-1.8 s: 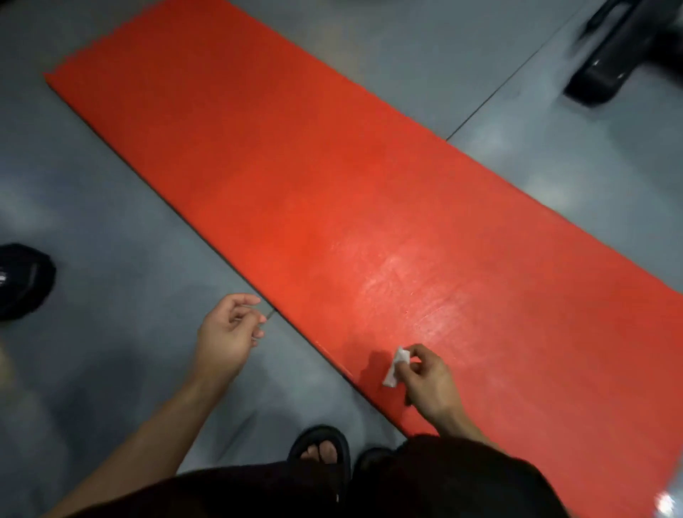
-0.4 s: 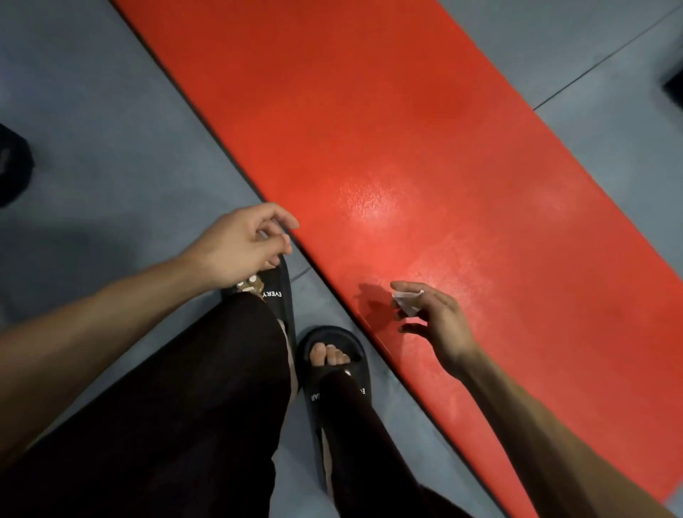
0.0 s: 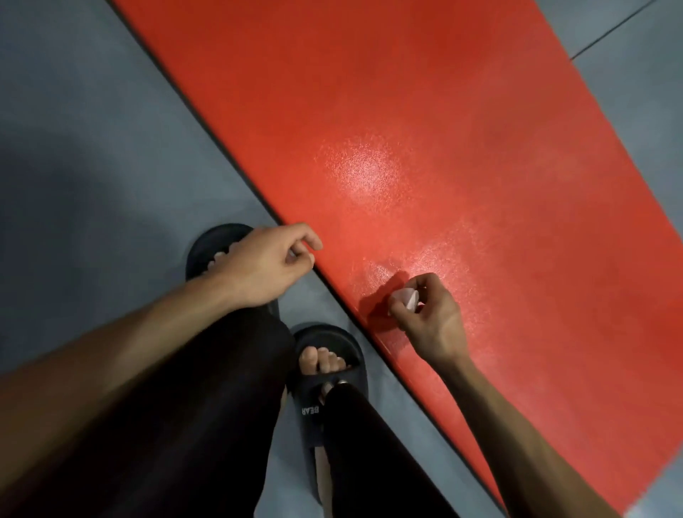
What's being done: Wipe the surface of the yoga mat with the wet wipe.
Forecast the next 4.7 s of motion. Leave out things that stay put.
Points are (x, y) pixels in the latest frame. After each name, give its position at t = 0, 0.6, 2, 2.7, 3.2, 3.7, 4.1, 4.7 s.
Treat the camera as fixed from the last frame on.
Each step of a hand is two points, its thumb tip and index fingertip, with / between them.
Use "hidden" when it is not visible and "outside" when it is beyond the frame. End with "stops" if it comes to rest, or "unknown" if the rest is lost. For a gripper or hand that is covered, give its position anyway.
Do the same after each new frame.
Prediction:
white wet wipe: (406, 299) (446, 233) (310, 304) (331, 303) (347, 303) (358, 315) (369, 261) (378, 292)
left hand: (313, 255)/(322, 252) (304, 262)/(315, 253) (299, 263)/(310, 252) (286, 254)/(296, 229) (290, 257)/(298, 231) (292, 256)/(300, 232) (287, 253)/(295, 230) (304, 264)/(309, 245)
right hand: (393, 300)/(404, 293) (436, 226)/(449, 236) (314, 313)/(319, 306) (326, 287)/(317, 288) (347, 295)/(348, 302) (358, 307)/(356, 312) (365, 257)/(366, 254) (377, 286)/(380, 287)

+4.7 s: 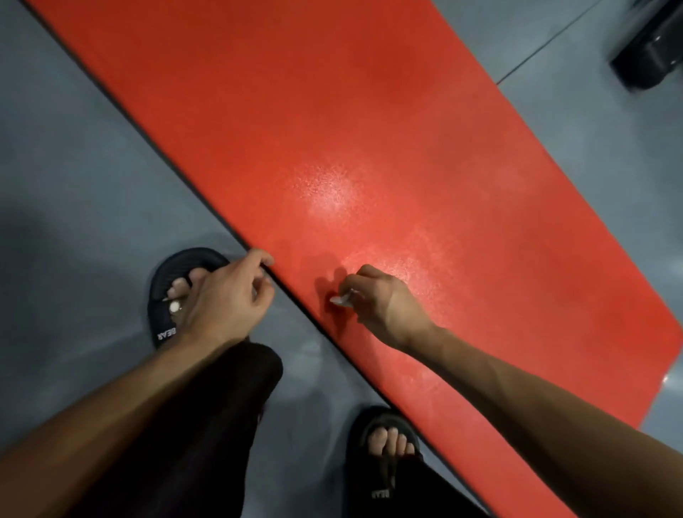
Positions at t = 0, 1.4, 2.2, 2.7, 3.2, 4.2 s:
white wet wipe: (343, 300) (430, 212) (476, 182) (521, 151) (553, 146) (534, 124)
left hand: (268, 279)/(273, 261) (353, 181)/(354, 156) (384, 147)/(388, 128) stops
right hand: (341, 294)/(344, 296) (434, 211)/(434, 212) (478, 184)/(481, 181) (522, 149)/(528, 153) (545, 147)/(556, 149) (533, 133)/(542, 131)

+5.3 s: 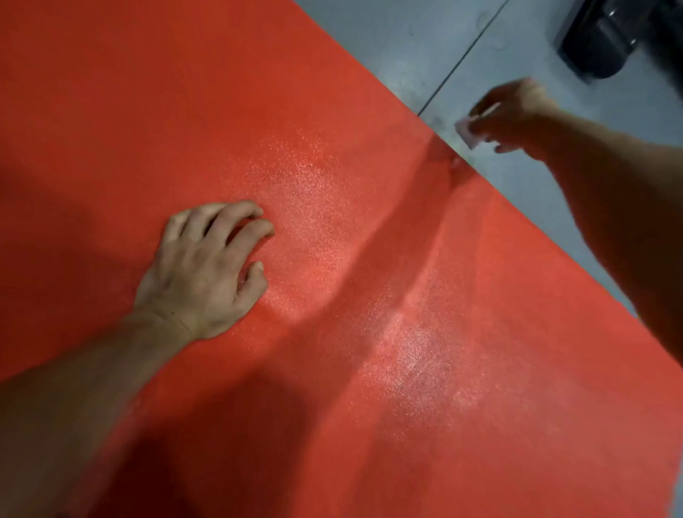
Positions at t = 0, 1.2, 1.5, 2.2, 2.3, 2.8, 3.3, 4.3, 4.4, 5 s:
white wet wipe: (468, 131) (399, 244) (461, 167) (416, 211) (406, 232) (379, 270) (379, 282) (356, 286) (339, 290) (247, 428)
right hand: (466, 134)/(473, 133) (407, 252)/(400, 250) (459, 161)/(458, 153) (414, 213)/(407, 211) (402, 233)/(400, 233) (381, 273)/(379, 272) (371, 278)/(378, 280) (348, 271)/(362, 276) (338, 290)/(345, 294) (257, 437)/(242, 434)

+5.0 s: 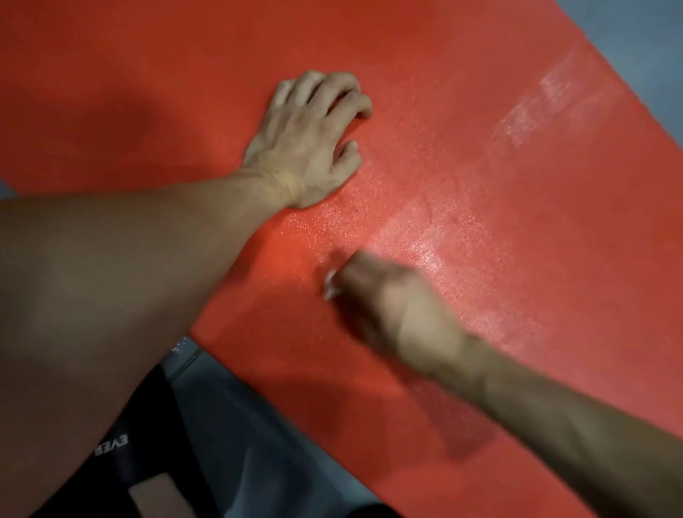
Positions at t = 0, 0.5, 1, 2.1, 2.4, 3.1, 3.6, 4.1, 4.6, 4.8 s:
white wet wipe: (331, 285) (310, 312) (311, 345) (225, 402) (323, 290) (256, 425) (142, 341) (120, 317) (155, 348) (94, 302)
left hand: (354, 142)/(360, 107) (326, 136)/(344, 91) (100, 305)/(111, 251) (127, 339)/(144, 298) (118, 336)/(140, 295) (102, 327)/(133, 292) (93, 330)/(112, 288) (101, 328)/(118, 288) (99, 327)/(108, 280) (101, 327)/(99, 277)
right hand: (339, 294)/(326, 289) (314, 316)/(305, 311) (323, 356)/(306, 351) (235, 406)/(224, 402) (320, 287)/(325, 289) (271, 408)/(255, 421) (147, 334)/(143, 336) (127, 308)/(118, 311) (164, 338)/(161, 346) (111, 292)/(99, 290)

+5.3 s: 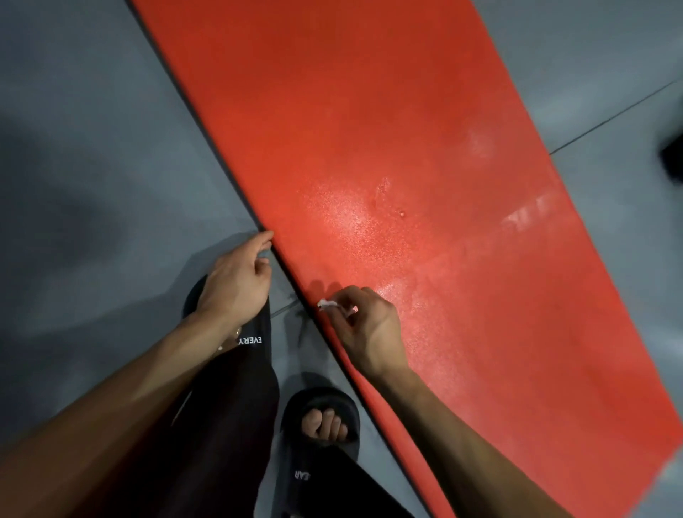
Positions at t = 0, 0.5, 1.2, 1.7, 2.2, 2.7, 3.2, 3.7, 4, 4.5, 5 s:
white wet wipe: (330, 305) (326, 312) (404, 250) (431, 235) (462, 219) (495, 198) (523, 184) (544, 177) (577, 183) (553, 177) (534, 143)
left hand: (260, 258)/(270, 229) (271, 256)/(283, 239) (277, 251)/(287, 236) (298, 244)/(311, 235) (311, 250)/(324, 244) (317, 234)/(329, 227) (337, 209)/(351, 200) (364, 166)/(372, 161) (362, 159)/(366, 163) stops
right hand: (327, 302)/(331, 305) (327, 312)/(330, 309) (405, 245)/(411, 252) (433, 229)/(438, 236) (464, 215)/(471, 221) (496, 195)/(501, 201) (523, 181)/(528, 188) (542, 177)/(545, 183) (572, 179)/(572, 192) (549, 174)/(561, 177) (538, 141)/(552, 143)

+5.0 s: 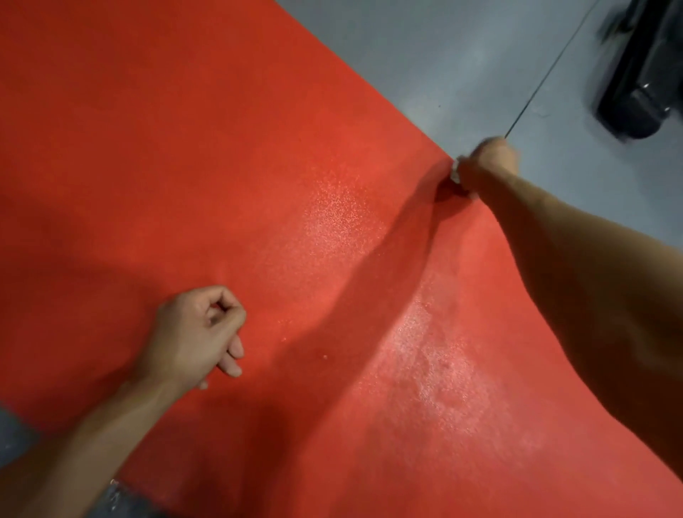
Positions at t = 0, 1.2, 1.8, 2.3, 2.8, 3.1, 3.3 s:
white wet wipe: (456, 172) (480, 180) (476, 184) (444, 202) (401, 269) (371, 315) (316, 389)
left hand: (239, 311)/(242, 321) (240, 312)/(247, 321) (238, 312)/(243, 320) (236, 312)/(240, 320) (237, 313)/(242, 317) (235, 320)/(245, 324) (203, 353)/(222, 346)
right hand: (460, 171)/(476, 164) (473, 181)/(481, 177) (469, 180)/(469, 177) (438, 191)/(443, 192) (404, 273)/(402, 268) (366, 318)/(368, 312) (328, 399)/(314, 393)

